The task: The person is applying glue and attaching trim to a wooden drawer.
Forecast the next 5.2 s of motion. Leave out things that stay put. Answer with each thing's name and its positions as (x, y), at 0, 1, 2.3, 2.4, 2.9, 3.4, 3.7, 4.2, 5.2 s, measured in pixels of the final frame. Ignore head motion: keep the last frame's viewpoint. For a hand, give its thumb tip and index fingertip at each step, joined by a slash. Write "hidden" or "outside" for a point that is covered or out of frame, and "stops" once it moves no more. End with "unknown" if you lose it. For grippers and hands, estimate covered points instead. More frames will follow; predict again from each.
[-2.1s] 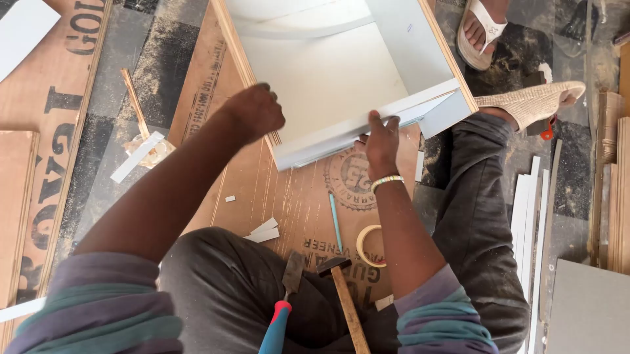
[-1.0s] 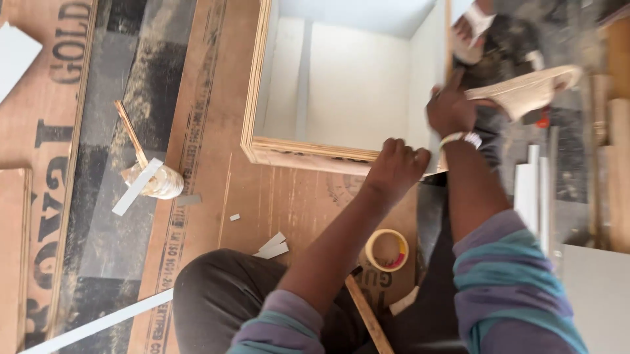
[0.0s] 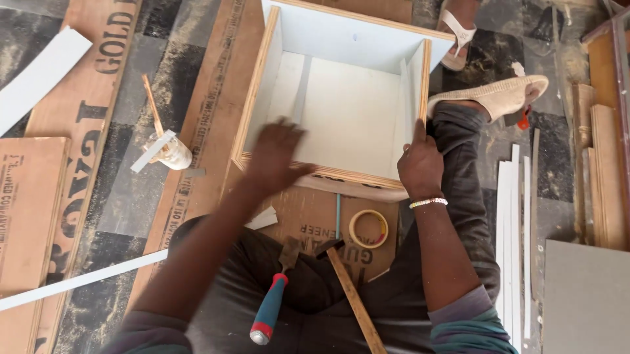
white-lined wooden drawer: (343, 98) (317, 107) (306, 139) stops
wooden-handled hammer: (350, 293) (350, 293) (377, 310) (385, 306) (366, 312) (399, 318) outside hidden hidden
chisel with blue and red handle: (276, 290) (276, 290) (268, 285) (266, 288) (273, 287) (368, 298) (518, 329) hidden hidden
masking tape roll: (368, 229) (368, 229) (368, 229) (368, 229) (368, 229) (368, 229) (368, 229) (368, 229) (376, 216)
left hand: (314, 167)/(302, 131) (298, 188)/(265, 183) (282, 266)/(283, 246) (278, 274)/(280, 256) (288, 255)/(284, 242) (383, 309)/(373, 259) (316, 249)/(312, 232) (339, 240)/(320, 233) (331, 241)/(320, 244)
right hand: (407, 147)/(418, 125) (370, 185)/(354, 167) (359, 302)/(355, 260) (372, 307)/(358, 264) (351, 297)/(341, 266) (395, 296)/(384, 278) (518, 342)/(532, 302) (478, 317)/(476, 311) (381, 242)/(374, 229)

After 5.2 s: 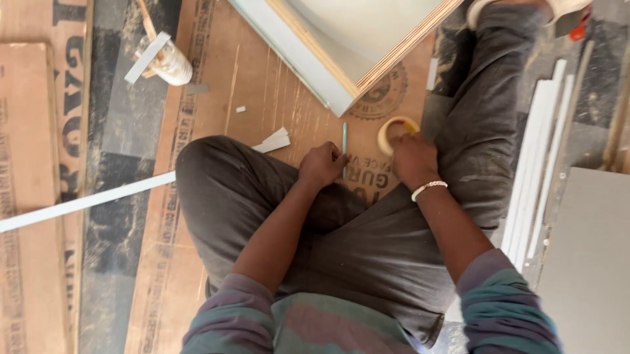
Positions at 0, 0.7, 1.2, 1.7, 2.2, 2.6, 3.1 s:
white-lined wooden drawer: (345, 34) outside (348, 16) (355, 19) (353, 10) (354, 8) outside
masking tape roll: (398, 135) (423, 128) stops
left hand: (347, 157)/(334, 159) (314, 82)/(316, 28) (374, 87)/(357, 46) (355, 83)/(336, 58) (336, 110)/(321, 84) (273, 178)/(281, 163) (149, 189)/(125, 185)
right hand: (398, 163)/(393, 148) (357, 64)/(396, 58) (421, 46)/(439, 34) (436, 59)/(445, 41) (453, 74)/(479, 55) (339, 142)/(366, 101) (233, 103)/(221, 101)

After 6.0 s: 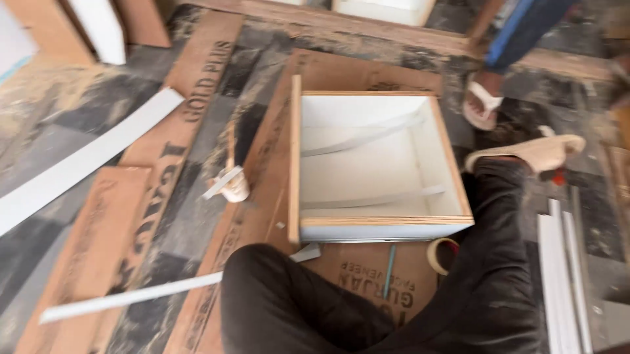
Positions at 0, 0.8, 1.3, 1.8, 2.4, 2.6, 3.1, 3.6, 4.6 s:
short white laminate strip: (222, 182) (222, 182) (222, 182) (220, 187) (242, 194) (209, 211) (204, 219) (191, 205) (187, 208)
thin wooden stick: (231, 146) (231, 146) (231, 146) (231, 146) (231, 146) (231, 146) (236, 160) (244, 169) (239, 166)
plastic cup of white glue: (233, 187) (233, 187) (233, 187) (233, 187) (233, 187) (233, 187) (233, 187) (230, 188) (211, 189)
left hand: (25, 222)/(18, 205) (192, 205)/(179, 200) (213, 214)/(193, 207) (218, 227)/(201, 215) (201, 218)/(217, 212) (212, 221)/(229, 220) (223, 198)/(217, 210) (216, 183)/(204, 200) (202, 195)/(200, 205)

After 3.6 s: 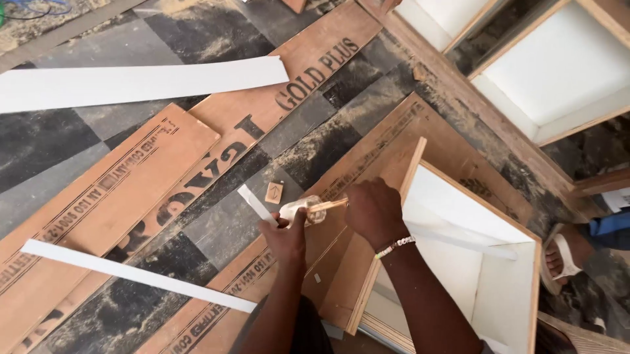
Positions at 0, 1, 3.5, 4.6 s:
short white laminate strip: (257, 206) (251, 204) (325, 212) (340, 205)
plastic cup of white glue: (302, 210) (289, 205) (344, 216) (344, 216)
left hand: (303, 210)/(278, 216) (281, 211)/(272, 218) (280, 252)/(278, 255) (272, 300)/(246, 283)
right hand: (353, 206)/(354, 206) (375, 225)/(360, 209) (299, 267)/(298, 251) (356, 202)/(354, 202)

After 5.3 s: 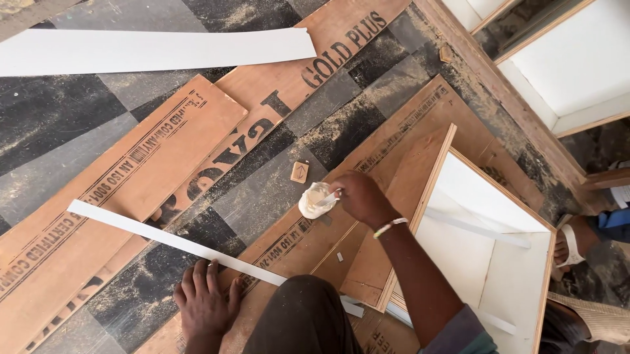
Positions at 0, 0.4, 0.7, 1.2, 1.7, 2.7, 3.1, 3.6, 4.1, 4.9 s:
short white laminate strip: (330, 198) (337, 211) (326, 222) (332, 217) (339, 214) (398, 301) (388, 303) (400, 300) (390, 299) (415, 317)
left hand: (237, 282)/(210, 262) (238, 281)/(213, 262) (235, 280)/(209, 260) (232, 279)/(207, 259) (233, 278)/(208, 258) (220, 273)/(195, 255) (220, 276)/(194, 260) stops
right hand: (342, 192)/(335, 191) (354, 220)/(354, 216) (322, 242)/(331, 233) (336, 237)/(336, 229) (337, 235)/(328, 233) (404, 340)/(414, 311) (393, 342)/(406, 311) (405, 340)/(414, 314) (401, 337)/(406, 313) outside/(426, 327)

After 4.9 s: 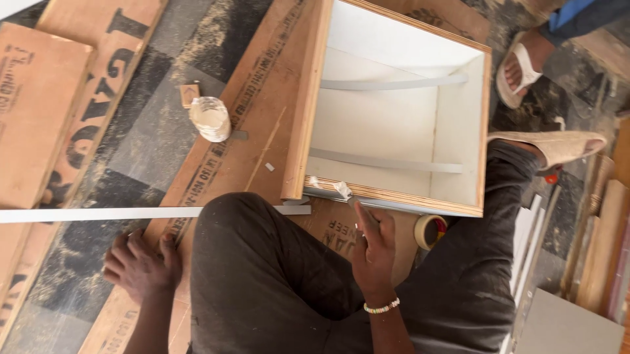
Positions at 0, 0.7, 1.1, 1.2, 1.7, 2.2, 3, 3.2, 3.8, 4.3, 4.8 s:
short white laminate strip: (349, 198) (404, 207) (436, 207) (452, 204) (479, 220) (404, 201) (325, 183) (319, 182) (321, 171) (307, 179) (352, 195)
left hand: (165, 236)/(135, 234) (162, 241)/(138, 243) (161, 245)/(140, 248) (161, 245)/(141, 249) (161, 242)/(140, 245) (161, 235)/(130, 233) (161, 241)/(131, 238) (162, 242)/(131, 239) stops
right hand: (362, 232)/(359, 203) (411, 236)/(414, 213) (440, 237)/(445, 212) (457, 234)/(464, 210) (484, 240)/(487, 225) (417, 231)/(420, 210) (345, 197)/(321, 178) (338, 197)/(315, 180) (353, 182)/(327, 173) (327, 188)/(312, 181) (356, 216)/(359, 199)

